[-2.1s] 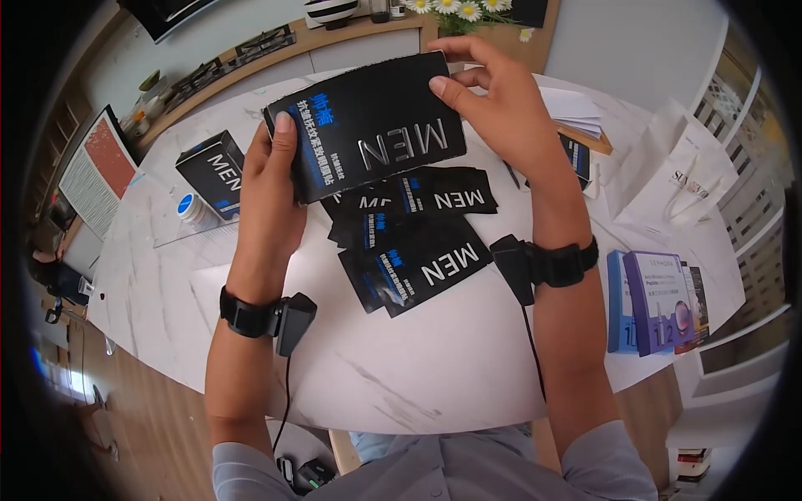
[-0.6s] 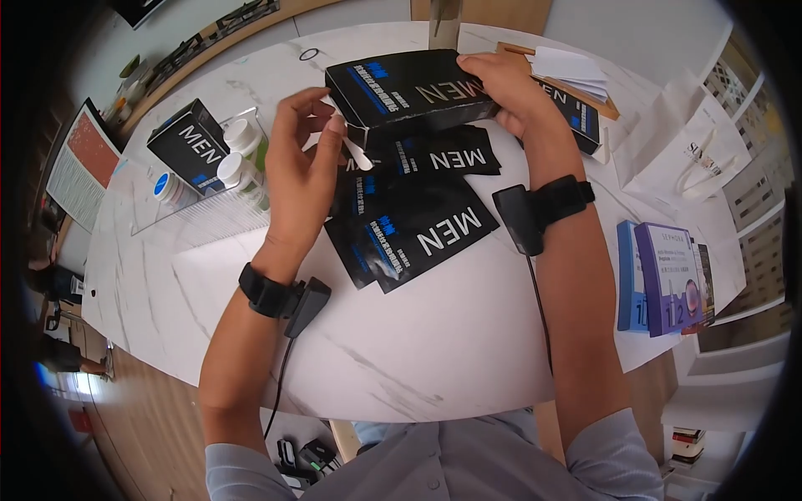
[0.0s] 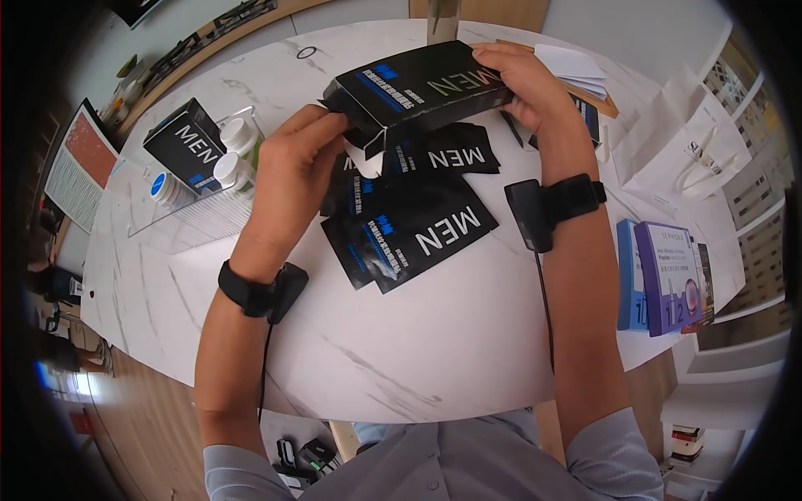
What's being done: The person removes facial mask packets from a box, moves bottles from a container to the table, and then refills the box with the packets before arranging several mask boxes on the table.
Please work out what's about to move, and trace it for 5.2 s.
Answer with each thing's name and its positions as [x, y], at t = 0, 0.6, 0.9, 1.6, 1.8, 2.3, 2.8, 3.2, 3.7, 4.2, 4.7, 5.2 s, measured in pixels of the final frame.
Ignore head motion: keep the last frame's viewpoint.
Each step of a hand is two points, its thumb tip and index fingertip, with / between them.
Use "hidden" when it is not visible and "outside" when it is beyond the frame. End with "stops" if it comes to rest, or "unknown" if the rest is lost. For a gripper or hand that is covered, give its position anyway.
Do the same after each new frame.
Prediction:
black MEN mask box: [420, 90] [478, 68] [463, 75] [449, 93] [444, 89] [424, 93] [461, 69] [434, 67] [381, 107] [484, 45] [406, 83] [410, 85]
black MEN mask packet: [351, 119] [384, 117] [359, 147] [356, 162] [355, 168] [352, 182] stops
black MEN mask packet: hidden hidden hidden hidden hidden hidden [373, 102] [324, 157] hidden hidden hidden hidden
left hand: [325, 142]/[345, 123] [315, 162]/[328, 159] [362, 157]/[353, 97] [364, 142]/[392, 120] [368, 145]/[388, 116] [354, 133]/[377, 98] [321, 147]/[343, 130] [324, 105]/[311, 96] [348, 127]/[341, 112] [316, 151]/[319, 117] [352, 114]/[332, 92] [336, 129]/[328, 109]
right hand: [476, 52]/[464, 51] [535, 41]/[524, 38] [521, 46]/[509, 45] [499, 51]/[483, 53] [492, 54]/[475, 57] [472, 54]/[459, 57] [518, 38]/[501, 35] [505, 16]/[483, 11] [435, 37]/[415, 31] [552, 28]/[537, 19] [477, 13]/[446, 10] [465, 22]/[438, 22]

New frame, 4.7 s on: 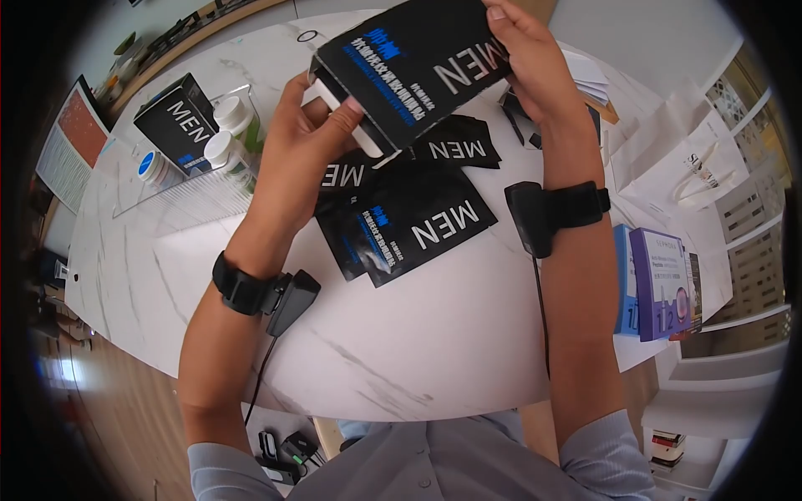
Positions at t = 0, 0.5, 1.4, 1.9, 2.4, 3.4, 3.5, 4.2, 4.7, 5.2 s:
black MEN mask box: [414, 70] [416, 72] [499, 41] [493, 45] [472, 45] [402, 81] [402, 81] [417, 80] [439, 68] [522, 44]
black MEN mask packet: hidden [351, 128] [326, 194] [326, 234] stops
black MEN mask packet: hidden hidden [396, 54] [365, 103] [372, 129] hidden hidden hidden hidden hidden
black MEN mask packet: hidden hidden hidden hidden hidden [325, 120] [325, 120] [343, 127] [353, 125] [371, 127]
left hand: [358, 96]/[335, 74] [337, 111]/[330, 91] [339, 99]/[326, 89] [325, 122]/[317, 106] [334, 105]/[308, 87] [351, 115]/[317, 93] [354, 112]/[319, 91] [351, 120]/[322, 91] [343, 130]/[307, 84] [340, 149]/[346, 115]
right hand: [494, 7]/[462, 1] [479, 14]/[452, 12] [570, 13]/[547, 1] [557, 20]/[539, 11] [555, 13]/outside [473, 19]/[451, 14] [475, 19]/[454, 15] [484, 29]/[464, 32] [502, 30]/[479, 28] [594, 32]/[574, 25]

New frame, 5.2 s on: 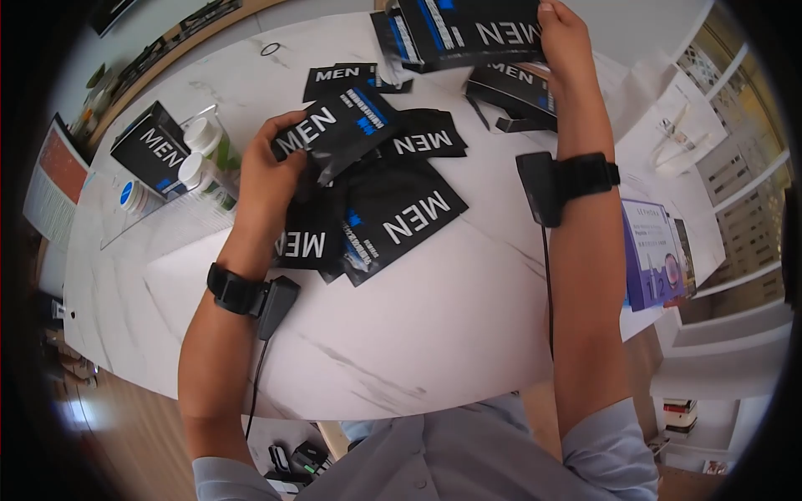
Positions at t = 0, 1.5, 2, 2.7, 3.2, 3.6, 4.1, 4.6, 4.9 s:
black MEN mask box: [476, 30] hidden [504, 73] [367, 112] [468, 59] [522, 68] [502, 76] [526, 77] [526, 77]
black MEN mask packet: [336, 132] [372, 135] [372, 135] hidden hidden hidden hidden hidden hidden
black MEN mask packet: [391, 38] hidden [460, 79] [320, 140] [346, 128] [346, 139] [394, 165] stops
left hand: [306, 156]/[308, 123] [343, 156]/[351, 147] [344, 155]/[352, 148] [334, 133]/[325, 121] [316, 143]/[309, 124] [330, 146]/[299, 106] [313, 125]/[315, 106] [349, 165]/[357, 145] [343, 181]/[348, 160]
right hand: [547, 9]/[527, 5] [306, 68]/[291, 55] [528, 119]/[488, 42] [420, 132]/[340, 68] [508, 88]/[451, 13] [554, 112]/[516, 28] [517, 106]/[480, 37] [159, 140]/[154, 84] [139, 153]/[144, 118]

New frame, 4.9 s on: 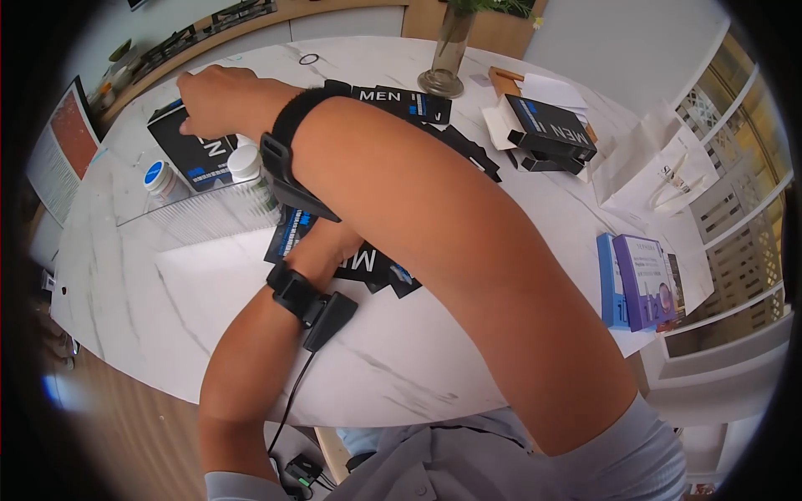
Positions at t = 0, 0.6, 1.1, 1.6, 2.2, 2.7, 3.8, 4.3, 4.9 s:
black MEN mask box: [195, 145] [408, 71] [416, 98] [432, 99] [427, 107] [426, 110] [526, 67] [434, 95] [512, 70]
black MEN mask packet: hidden hidden hidden hidden [378, 146] [382, 172] [383, 152] hidden hidden
black MEN mask packet: hidden hidden hidden hidden hidden hidden [452, 84] [374, 150] [391, 165]
left hand: [390, 199]/[393, 180] [352, 128]/[361, 119] [369, 142]/[360, 130] [348, 131]/[323, 111] [367, 137]/[358, 119] [364, 144]/[353, 152] [349, 164]/[353, 148] [371, 145]/[375, 152] [351, 163]/[347, 140]
right hand: [184, 131]/[193, 97] [447, 31]/[445, 32] [456, 68]/[450, 75] [474, 59]/[468, 70] [475, 64]/[465, 77] [469, 67]/[461, 78] [577, 58]/[566, 64] [485, 61]/[475, 67] [564, 60]/[551, 64]

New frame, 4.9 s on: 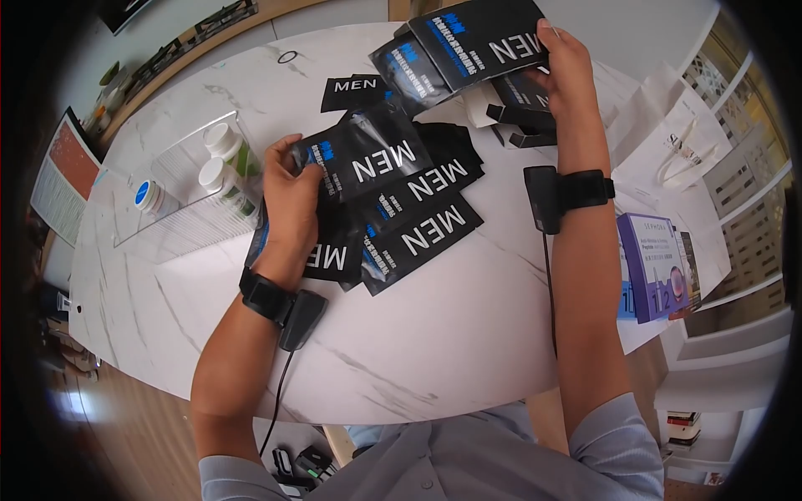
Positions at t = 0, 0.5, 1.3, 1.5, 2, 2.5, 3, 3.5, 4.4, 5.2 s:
black MEN mask box: [482, 40] [381, 81] [511, 30] [515, 26] [440, 51] [468, 44] [440, 55] [472, 47] [423, 63] [388, 83]
black MEN mask packet: [360, 157] [377, 175] [377, 175] [377, 175] [377, 175] hidden hidden hidden hidden hidden
black MEN mask packet: [409, 73] [329, 146] [352, 136] [354, 134] [384, 145] hidden hidden hidden hidden hidden
black MEN mask packet: hidden hidden [407, 44] [401, 35] [353, 114] [355, 167] [430, 185] stops
black MEN mask packet: hidden hidden hidden hidden hidden [394, 71] [374, 95] [362, 118] [359, 238] [359, 238]
black MEN mask packet: hidden hidden hidden hidden hidden hidden hidden [395, 53] [338, 123] hidden
left hand: [316, 161]/[311, 138] [325, 137]/[331, 146] [318, 153]/[322, 142] [318, 157]/[315, 140] [305, 133]/[316, 134] [325, 163]/[324, 150] [352, 131]/[318, 110] [336, 148]/[333, 136] [325, 135]/[294, 121] [320, 126]/[320, 146]
right hand: [538, 21]/[527, 28] [432, 34]/[429, 38] [566, 25]/[552, 25] [572, 23]/[558, 20] [506, 25]/[492, 30] [524, 21]/[509, 26] [512, 15]/[495, 24] [536, 14]/[520, 24] [493, 19]/[479, 30] [451, 27]/[438, 37]

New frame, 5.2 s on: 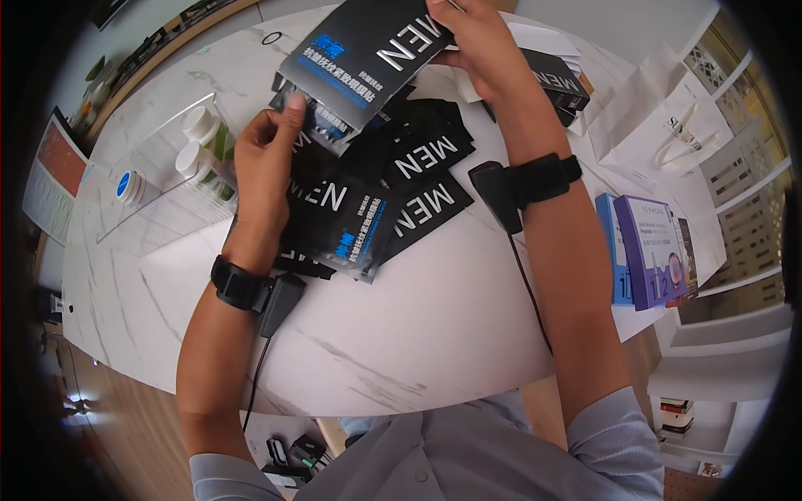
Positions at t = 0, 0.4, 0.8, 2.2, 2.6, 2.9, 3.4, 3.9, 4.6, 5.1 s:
black MEN mask box: [370, 56] [438, 26] [475, 19] [520, 47] stops
black MEN mask packet: [303, 240] [303, 240] [303, 240] [303, 240] [303, 240] [291, 248] [291, 278] [300, 281] [297, 270] [290, 306]
black MEN mask packet: [332, 219] [332, 219] [332, 219] [327, 253] hidden hidden hidden hidden hidden hidden
black MEN mask packet: [316, 116] [337, 99] [347, 145] [402, 226] hidden hidden hidden hidden hidden hidden
black MEN mask packet: [416, 219] [416, 219] [416, 219] [416, 219] [416, 219] [387, 211] [386, 213] hidden hidden hidden
left hand: [297, 102]/[297, 124] [301, 113]/[301, 115] [287, 121]/[264, 100] [353, 185]/[335, 134] [340, 122]/[308, 101] [335, 147]/[326, 103] [351, 228]/[349, 151] [348, 222]/[319, 151] [345, 198]/[320, 145] [312, 224]/[343, 180]
right hand: outside/[424, 8] outside/[484, 1] outside [371, 136]/[355, 103] [383, 173]/[402, 120] [379, 208]/[349, 116] [411, 188]/[406, 110] [380, 198]/[358, 123] [443, 250]/[389, 178] [460, 249]/[407, 176]

